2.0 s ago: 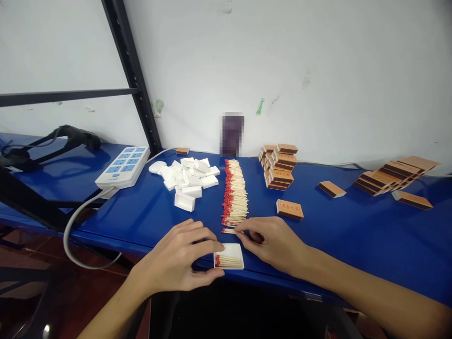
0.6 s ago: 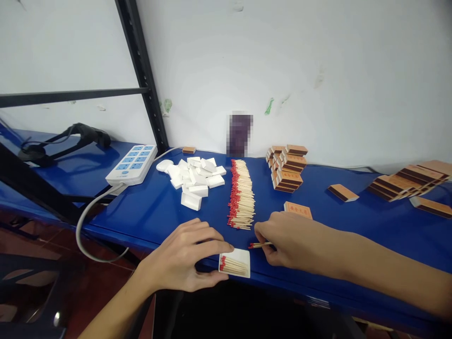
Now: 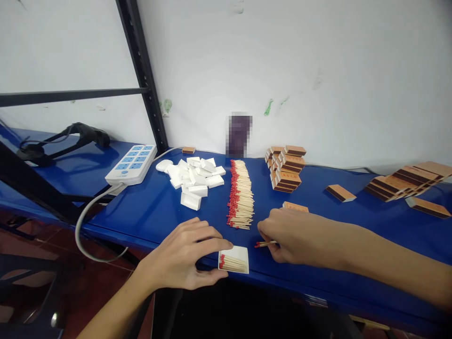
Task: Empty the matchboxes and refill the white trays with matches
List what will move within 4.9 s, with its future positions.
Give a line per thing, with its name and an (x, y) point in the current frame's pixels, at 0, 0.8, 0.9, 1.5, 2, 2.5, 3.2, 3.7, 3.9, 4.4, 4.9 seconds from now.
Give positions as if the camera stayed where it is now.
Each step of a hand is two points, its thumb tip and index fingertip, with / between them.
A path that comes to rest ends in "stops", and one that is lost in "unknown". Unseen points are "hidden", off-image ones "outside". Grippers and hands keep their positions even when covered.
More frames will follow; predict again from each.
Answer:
white matchbox tray: (234, 260) (230, 253) (230, 253) (230, 254) (232, 252) (233, 247) stops
left hand: (225, 270)/(232, 250) (230, 271)/(226, 244) (231, 271)/(226, 244) (229, 269)/(225, 249) (227, 265)/(228, 248) (224, 258)/(226, 252) (223, 253)/(226, 247) (223, 253)/(227, 246) (224, 258)/(228, 247) stops
right hand: (279, 242)/(281, 250) (244, 252)/(251, 258) (244, 253)/(251, 259) (240, 251)/(250, 261) (245, 255)/(248, 266) (246, 255)/(247, 269) (252, 226)/(251, 231) (251, 227)/(244, 229) (252, 228)/(249, 232) (253, 238)/(251, 242) (252, 237)/(252, 243)

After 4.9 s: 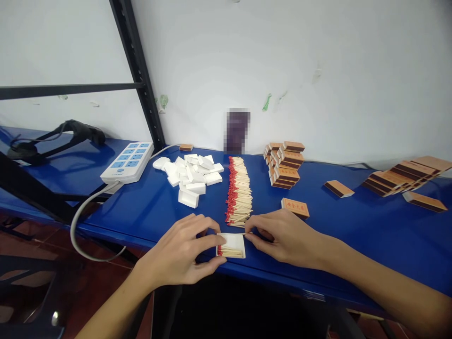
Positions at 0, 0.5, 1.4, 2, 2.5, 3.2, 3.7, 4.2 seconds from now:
small bunch of red-tipped matches: (242, 234) (238, 231) (240, 234) (241, 231) (229, 243) hidden hidden hidden
right hand: (250, 234)/(250, 240) (245, 227)/(242, 227) (248, 235)/(254, 240) (251, 232)/(255, 238) (243, 242)/(244, 245) (241, 231)/(242, 237) (251, 226)/(250, 232) (247, 226)/(243, 229)

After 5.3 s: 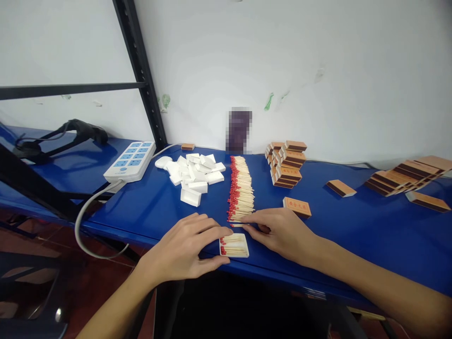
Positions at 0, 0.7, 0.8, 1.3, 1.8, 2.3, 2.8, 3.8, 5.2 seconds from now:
small bunch of red-tipped matches: (238, 225) (238, 227) (238, 229) (241, 231) (241, 231) (241, 232) (243, 231) (231, 243) hidden
left hand: (226, 257)/(230, 236) (226, 256)/(232, 234) (226, 258)/(231, 235) (227, 257)/(233, 235) (227, 263)/(233, 240) (227, 264)/(233, 238) (227, 264)/(232, 239) (229, 265)/(222, 244) (228, 264)/(223, 242)
right hand: (246, 224)/(239, 225) (247, 229)/(243, 233) (248, 230)/(247, 234) (251, 232)/(254, 238) (249, 231)/(247, 233) (249, 232)/(252, 237) (245, 232)/(248, 235) (243, 249)/(242, 250) (256, 231)/(261, 235)

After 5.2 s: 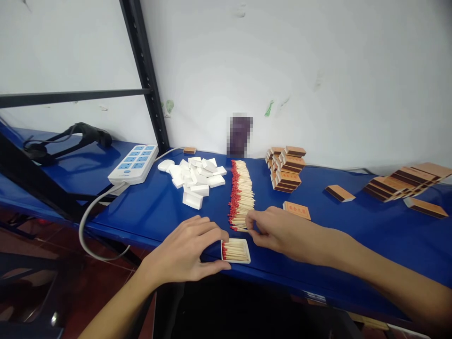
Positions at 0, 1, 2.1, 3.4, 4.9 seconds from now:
red-tipped match: hidden (239, 226) (238, 243) hidden hidden
right hand: (257, 233)/(262, 238) (250, 227)/(247, 232) (251, 247)/(256, 253) (259, 231)/(263, 238) (247, 224)/(252, 233)

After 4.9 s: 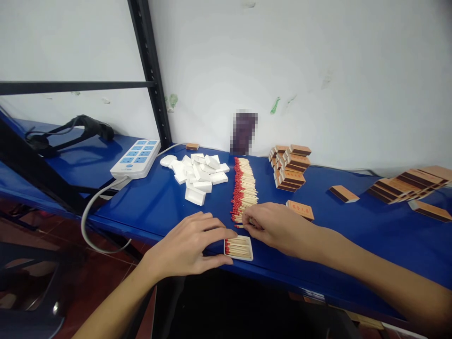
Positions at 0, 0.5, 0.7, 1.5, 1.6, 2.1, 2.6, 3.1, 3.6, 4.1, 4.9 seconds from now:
red-tipped match: (242, 226) (234, 240) hidden hidden hidden hidden hidden hidden hidden hidden hidden
red-tipped match: hidden hidden (249, 223) (246, 226) (241, 240) hidden hidden hidden hidden hidden hidden
red-tipped match: hidden hidden hidden hidden hidden hidden (241, 221) (241, 224) (235, 237) hidden hidden
red-tipped match: hidden hidden hidden hidden hidden hidden hidden hidden hidden (244, 225) (238, 238)
left hand: (232, 262)/(235, 239) (232, 262)/(229, 249) (232, 264)/(229, 250) (233, 264)/(227, 245) (233, 264)/(229, 239) (232, 264)/(231, 247) (233, 262)/(235, 241) (232, 264)/(233, 240) (232, 264)/(235, 245) (232, 263)/(233, 242) (233, 262)/(235, 233)
right hand: (250, 222)/(254, 231) (239, 244)/(245, 251) (254, 222)/(259, 229) (258, 229)/(261, 237) (255, 240)/(259, 250) (255, 225)/(254, 230) (249, 220)/(252, 228) (254, 226)/(254, 230) (246, 243)/(247, 249) (252, 223)/(256, 230) (252, 241)/(254, 247)

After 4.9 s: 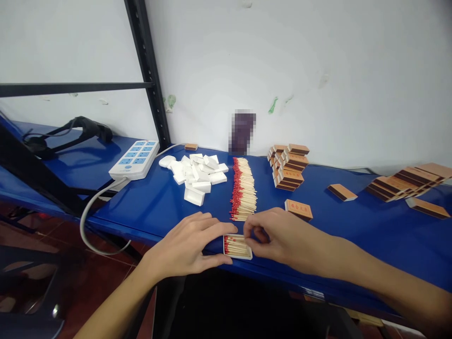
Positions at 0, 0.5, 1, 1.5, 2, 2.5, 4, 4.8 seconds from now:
red-tipped match: hidden hidden hidden (240, 224) (246, 228) (235, 238) hidden hidden
red-tipped match: hidden hidden hidden hidden hidden hidden (242, 221) (237, 239)
left hand: (233, 262)/(235, 234) (231, 264)/(231, 245) (231, 262)/(234, 247) (231, 263)/(234, 243) (230, 261)/(234, 233) (231, 262)/(237, 245) (232, 263)/(233, 240) (232, 264)/(232, 239)
right hand: (251, 241)/(253, 247) (252, 221)/(252, 226) (252, 219)/(254, 228) (253, 224)/(255, 230) (261, 229)/(262, 233) (246, 246)/(249, 250) (252, 222)/(254, 229) (248, 244)/(251, 255)

